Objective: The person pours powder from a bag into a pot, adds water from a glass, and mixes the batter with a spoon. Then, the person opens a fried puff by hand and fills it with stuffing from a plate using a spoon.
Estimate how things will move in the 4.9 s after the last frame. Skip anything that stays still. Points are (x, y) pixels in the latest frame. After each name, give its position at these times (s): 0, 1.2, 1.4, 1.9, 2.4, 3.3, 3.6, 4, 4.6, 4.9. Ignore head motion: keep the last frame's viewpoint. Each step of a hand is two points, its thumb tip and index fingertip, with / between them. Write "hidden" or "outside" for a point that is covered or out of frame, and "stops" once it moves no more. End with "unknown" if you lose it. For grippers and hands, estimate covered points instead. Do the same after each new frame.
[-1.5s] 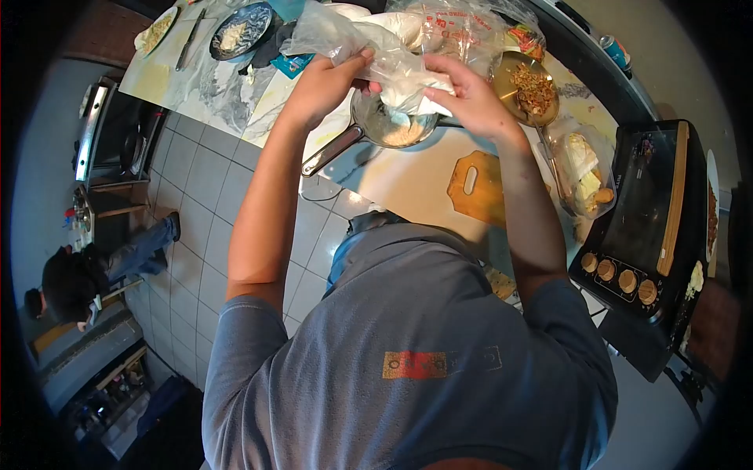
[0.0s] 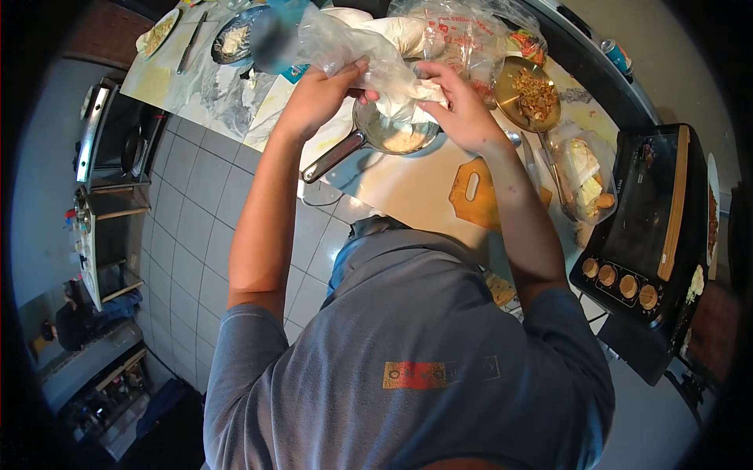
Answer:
clear plastic bag of white powder: (394, 82) (411, 79) (412, 80) (408, 86) (395, 82) (412, 77) (414, 72) (388, 67) (337, 60) (336, 66)
left hand: (365, 59)/(374, 66) (393, 63)/(396, 67) (393, 63)/(396, 68) (383, 61)/(388, 65) (371, 64)/(377, 68) (385, 18)/(385, 30) (376, 12)/(374, 26) (342, 20)/(342, 30) (298, 51)/(297, 56) (309, 66)/(303, 71)
right hand: (420, 102)/(416, 76) (449, 97)/(444, 76) (451, 96)/(445, 71) (441, 102)/(434, 82) (434, 99)/(427, 81) (447, 79)/(433, 65) (441, 95)/(431, 67) (427, 57)/(415, 60) (344, 37)/(347, 46) (344, 45)/(359, 56)

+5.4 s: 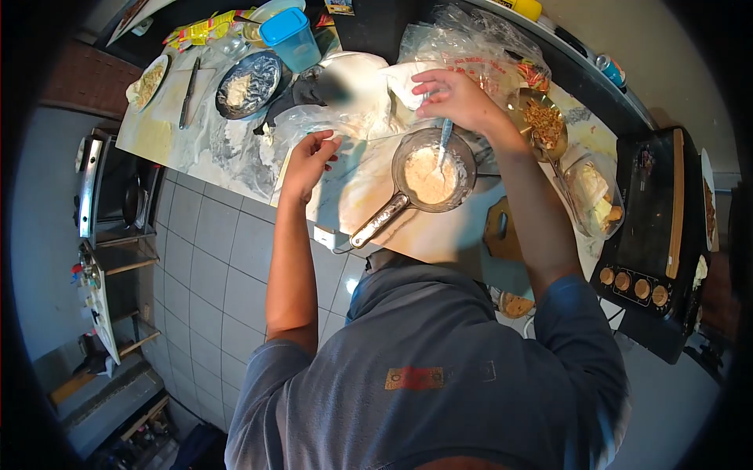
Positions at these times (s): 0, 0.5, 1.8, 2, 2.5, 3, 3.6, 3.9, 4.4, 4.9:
clear drinking glass: (233, 46) (233, 46) (226, 44) (211, 41) (188, 80) (359, 160) (413, 164) (413, 164) (424, 168) (422, 166)
left hand: (340, 137)/(333, 131) (358, 161)/(352, 156) (240, 39)/(228, 36) (225, 43)/(210, 38) (205, 85)/(184, 63) (380, 184)/(349, 130) (411, 183)/(406, 129) (407, 182)/(409, 129) (411, 184)/(418, 134) (410, 180)/(418, 131)
right hand: (419, 110)/(411, 80) (459, 165)/(457, 136) (434, 185)/(470, 175) (431, 174)/(468, 165) (474, 154)/(496, 142) (515, 168)/(530, 149) (535, 172)/(544, 154) (531, 172)/(539, 154) (532, 172)/(539, 154) (531, 181)/(541, 162)

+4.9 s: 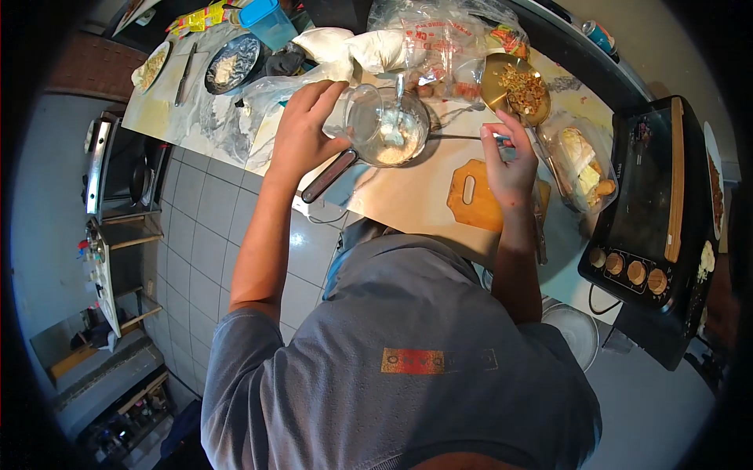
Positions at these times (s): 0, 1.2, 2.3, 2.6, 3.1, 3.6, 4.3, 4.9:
clear drinking glass: (355, 115) (304, 115) (350, 107) (359, 107) (363, 108) (358, 106) (309, 121) (307, 120)
metal mixing spoon: (399, 101) (390, 134) (407, 123) (411, 128) (412, 128) (416, 130) (405, 131) (400, 114)
left hand: (347, 131)/(346, 81) (325, 131)/(299, 96) (347, 129)/(346, 77) (353, 126)/(359, 75) (357, 126)/(367, 81) (353, 128)/(353, 78) (331, 136)/(304, 105) (324, 150)/(301, 141)
right hand: (485, 131)/(496, 111) (391, 118)/(403, 112) (424, 116)/(431, 125) (428, 120)/(434, 132) (430, 122)/(436, 130) (436, 123)/(440, 130) (407, 128)/(411, 132) (410, 108)/(420, 112)

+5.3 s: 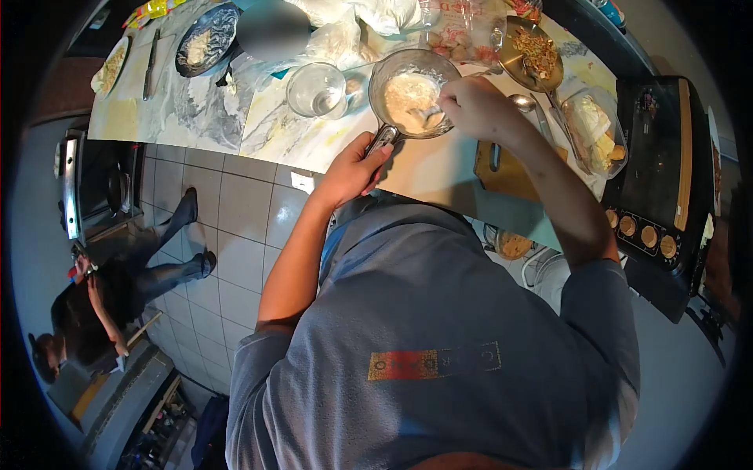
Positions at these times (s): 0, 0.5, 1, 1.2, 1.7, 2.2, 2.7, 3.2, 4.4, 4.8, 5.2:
metal mixing spoon: (431, 113) (437, 112) (428, 99) (444, 111) (433, 87) (431, 111) (443, 108) (446, 86) (436, 78) (441, 111) (453, 110)
left hand: (391, 145)/(380, 159) (385, 142)/(376, 154) (383, 137)/(377, 141) (385, 138)/(378, 141) (386, 133)/(378, 145) (384, 133)/(380, 135) (382, 134)/(374, 142) (381, 130)/(373, 135) (385, 128)/(379, 132) stops
right hand: (448, 104)/(449, 106) (459, 99)/(461, 100) (439, 92)/(443, 99) (457, 97)/(461, 104) (449, 90)/(455, 95) (442, 102)/(445, 106) (461, 96)/(467, 103) (459, 90)/(462, 96) (452, 94)/(449, 89) (456, 100)/(465, 105) (461, 104)/(470, 112)

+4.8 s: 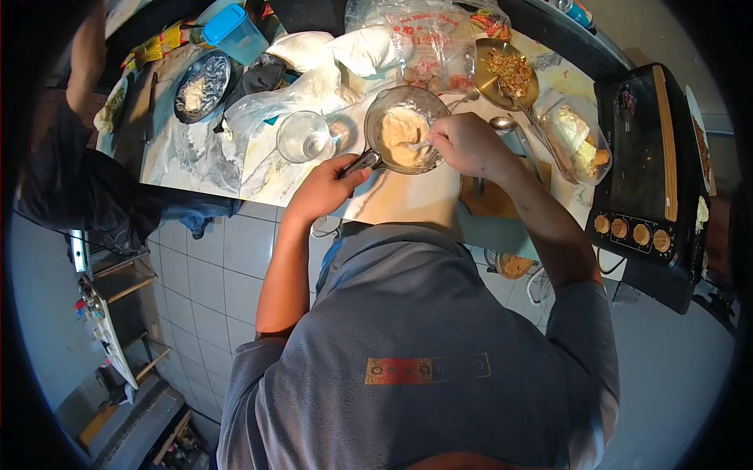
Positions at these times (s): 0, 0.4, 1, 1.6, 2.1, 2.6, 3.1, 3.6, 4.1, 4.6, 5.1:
metal mixing spoon: (418, 146) (429, 144) (411, 129) (426, 154) (429, 154) (430, 137) (429, 157) (412, 143) (418, 130) (422, 158) (413, 134)
left hand: (369, 169)/(363, 176) (368, 169)/(365, 171) (371, 175)/(366, 183) (376, 184)/(374, 189) stops
right hand: (431, 134)/(440, 137) (436, 137)/(445, 144) (426, 128)/(432, 132) (439, 144)/(444, 149) (440, 145)/(448, 147) (441, 138)/(448, 142) (441, 147)/(446, 149) (426, 142)/(432, 143) (431, 132)/(436, 135) (434, 147)/(439, 150) (428, 132)/(433, 135)

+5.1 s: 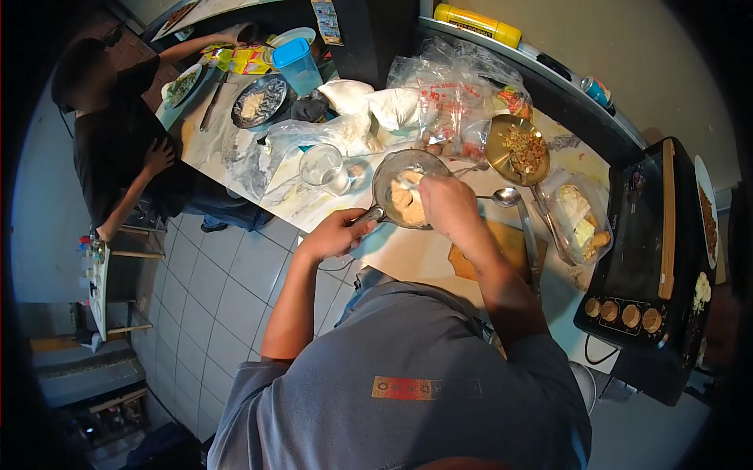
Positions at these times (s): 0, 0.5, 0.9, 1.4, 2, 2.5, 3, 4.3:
metal mixing spoon: (412, 184) (408, 193) (417, 177) (417, 201) (426, 206) (414, 201) (416, 198) (421, 193)
right hand: (425, 184)/(430, 189) (421, 193)/(424, 196) (428, 182)/(431, 186) (429, 198)/(432, 205) (439, 193)/(444, 199) (429, 191)/(432, 197) stops

